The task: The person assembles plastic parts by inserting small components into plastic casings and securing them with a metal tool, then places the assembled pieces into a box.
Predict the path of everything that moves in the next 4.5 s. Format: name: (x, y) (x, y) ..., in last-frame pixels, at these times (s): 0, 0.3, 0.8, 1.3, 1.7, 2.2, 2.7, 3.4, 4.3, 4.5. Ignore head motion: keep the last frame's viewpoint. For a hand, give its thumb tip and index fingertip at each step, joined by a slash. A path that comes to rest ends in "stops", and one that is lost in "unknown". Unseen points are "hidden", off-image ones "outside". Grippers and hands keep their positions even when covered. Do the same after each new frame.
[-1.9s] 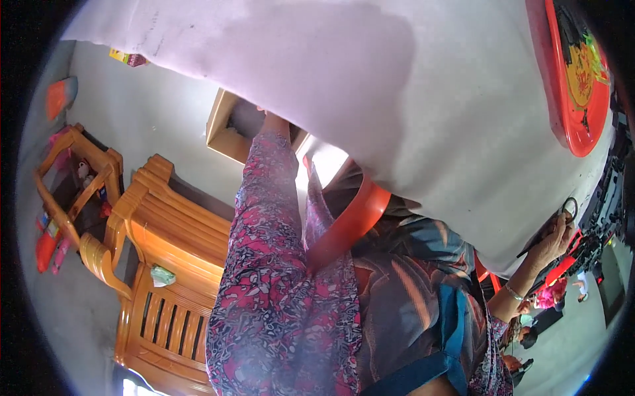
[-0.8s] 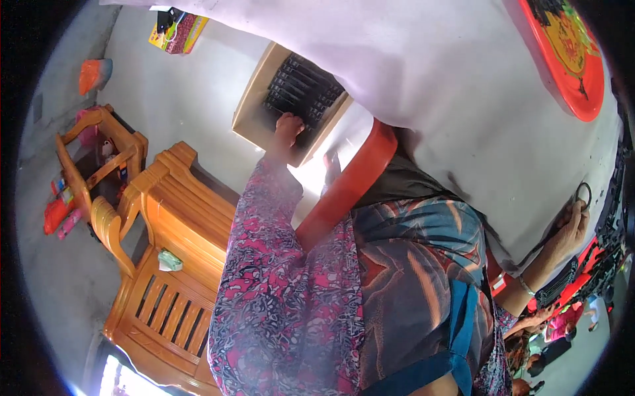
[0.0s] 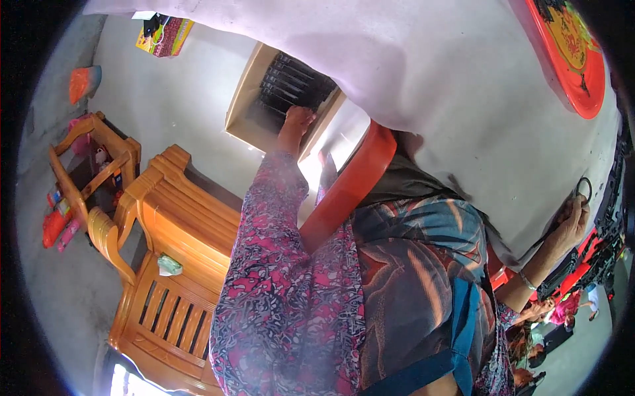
metal rod tool with loop handle: (559, 218) (560, 223) (561, 222) (560, 221) (567, 219) (575, 250) stops
left hand: (310, 109)/(310, 112) (322, 107)/(323, 110) (311, 127)/(313, 120) (209, 116)/(219, 121) (194, 25)/(214, 46) (582, 125)/(546, 147) (539, 162)/(547, 150) (535, 161)/(540, 152) (531, 164)/(537, 155) (533, 164)/(538, 157)
right hand: (578, 198)/(575, 197) (580, 203)/(577, 202) (581, 197)/(578, 198) (582, 182)/(576, 184) (577, 183)/(573, 183) (563, 179)/(567, 181) (565, 178)/(566, 179) (605, 176)/(616, 175) (594, 174)/(604, 166) (593, 170)/(602, 158)

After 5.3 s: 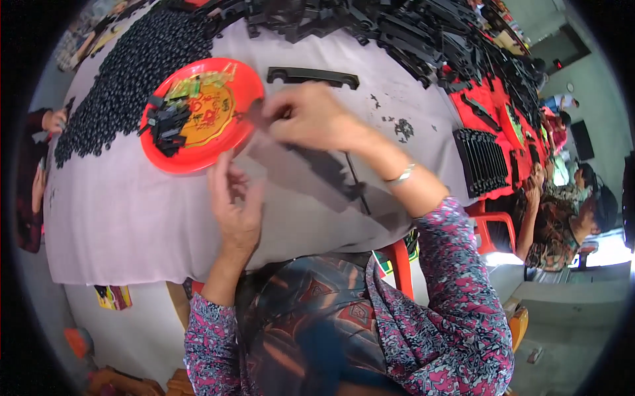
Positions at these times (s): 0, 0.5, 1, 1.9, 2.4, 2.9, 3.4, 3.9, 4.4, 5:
long black plastic casing: (306, 153) (280, 165) stops
left hand: (262, 182)/(238, 153) (273, 180)/(271, 170) (368, 138)/(378, 145) (346, 120)/(360, 129) (349, 123)/(363, 132) (350, 122)/(364, 133) (347, 124)/(360, 132) (347, 122)/(361, 130) (356, 129)/(364, 135) (350, 126)/(363, 134)
right hand: (276, 130)/(271, 114) (370, 95)/(368, 87) (371, 115)/(366, 111) (370, 114)/(370, 110) (373, 114)/(370, 109) (369, 118)/(367, 115) (370, 124)/(371, 120) (425, 107)/(422, 102) (433, 130)/(429, 127) (426, 130)/(426, 126)

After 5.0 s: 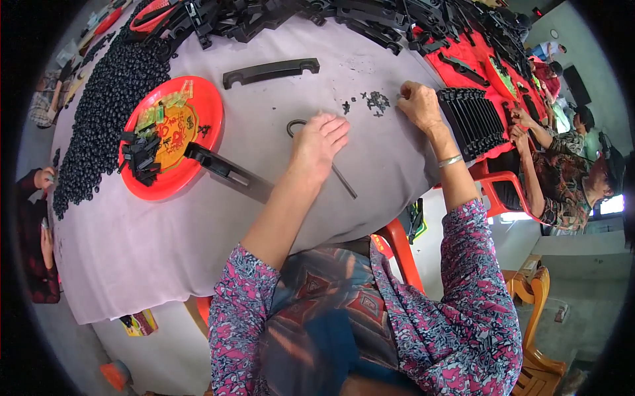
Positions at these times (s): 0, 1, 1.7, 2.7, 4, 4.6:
bunch of small black plastic scraps: (377, 102) hidden (360, 109) (325, 134) stops
right hand: (406, 98)/(405, 94) (360, 95)/(376, 89) (331, 95)/(343, 103) (383, 114)/(371, 100) (364, 106)/(366, 102) (362, 110)/(364, 105)

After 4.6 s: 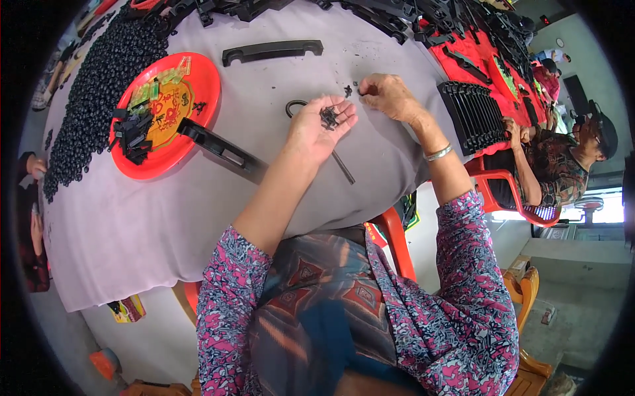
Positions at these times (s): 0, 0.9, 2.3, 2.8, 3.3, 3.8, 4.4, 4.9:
bunch of small black plastic scraps: (328, 118) (328, 119) (331, 120) (327, 118) (329, 117) (334, 115) (266, 137) (207, 202)
left hand: (323, 96)/(340, 100) (324, 97)/(339, 101) (327, 98)/(339, 102) (326, 95)/(338, 99) (323, 97)/(336, 97) (331, 93)/(338, 96) (251, 113)/(266, 113) (190, 180)/(202, 179)
right hand: (364, 96)/(366, 92) (386, 103)/(380, 97) (347, 98)/(348, 91) (351, 95)/(349, 88) (348, 84)/(345, 80) (360, 99)/(363, 98) (270, 73)/(263, 71) (211, 107)/(203, 101)

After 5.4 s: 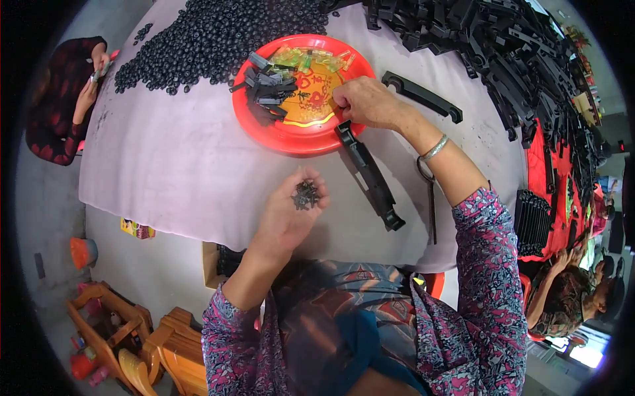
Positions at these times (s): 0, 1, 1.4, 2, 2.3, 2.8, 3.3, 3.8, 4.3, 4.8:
bunch of small black plastic scraps: (306, 195) (296, 108) (305, 107) stops
left hand: (298, 169)/(311, 174) (287, 88)/(300, 87) (294, 87)/(308, 86) (295, 86)/(311, 84) (295, 85)/(312, 83) (295, 84)/(311, 84) (295, 85)/(312, 84) (296, 85)/(312, 82) (299, 86)/(313, 83) (301, 85)/(312, 84)
right hand: (348, 112)/(352, 105) (342, 82)/(342, 75) (351, 107)/(349, 102) (365, 101)/(348, 95) (373, 120)/(361, 110) (382, 125)/(369, 114) (382, 113)/(372, 110) (321, 85)/(317, 85) (364, 96)/(363, 90) (369, 107)/(368, 99)

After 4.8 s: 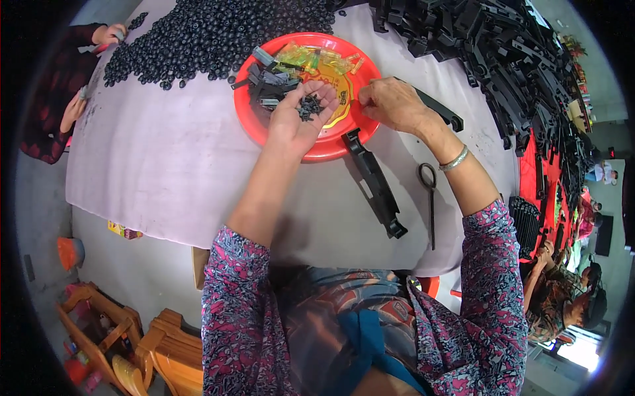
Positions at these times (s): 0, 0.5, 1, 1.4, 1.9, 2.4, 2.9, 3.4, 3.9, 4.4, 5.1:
bunch of small black plastic scraps: (310, 107) (311, 106) (313, 107) (312, 108) (304, 87) (344, 92) (381, 99) (415, 107) (395, 35) hidden hidden
left hand: (305, 85)/(316, 85) (306, 85)/(317, 85) (307, 86)/(319, 86) (309, 85)/(319, 85) (293, 64)/(308, 61) (408, 76)/(402, 86) (456, 141)/(437, 105) (275, 73)/(292, 75) (194, 119)/(213, 129) (193, 128)/(211, 138) (192, 128)/(208, 142)
right hand: (372, 111)/(372, 103) (376, 109)/(384, 106) (380, 103)/(390, 105) (348, 83)/(351, 86) (370, 47)/(345, 52) (394, 78)/(364, 66) (404, 87)/(377, 82) (417, 85)/(405, 81) (385, 16)/(385, 23) outside outside

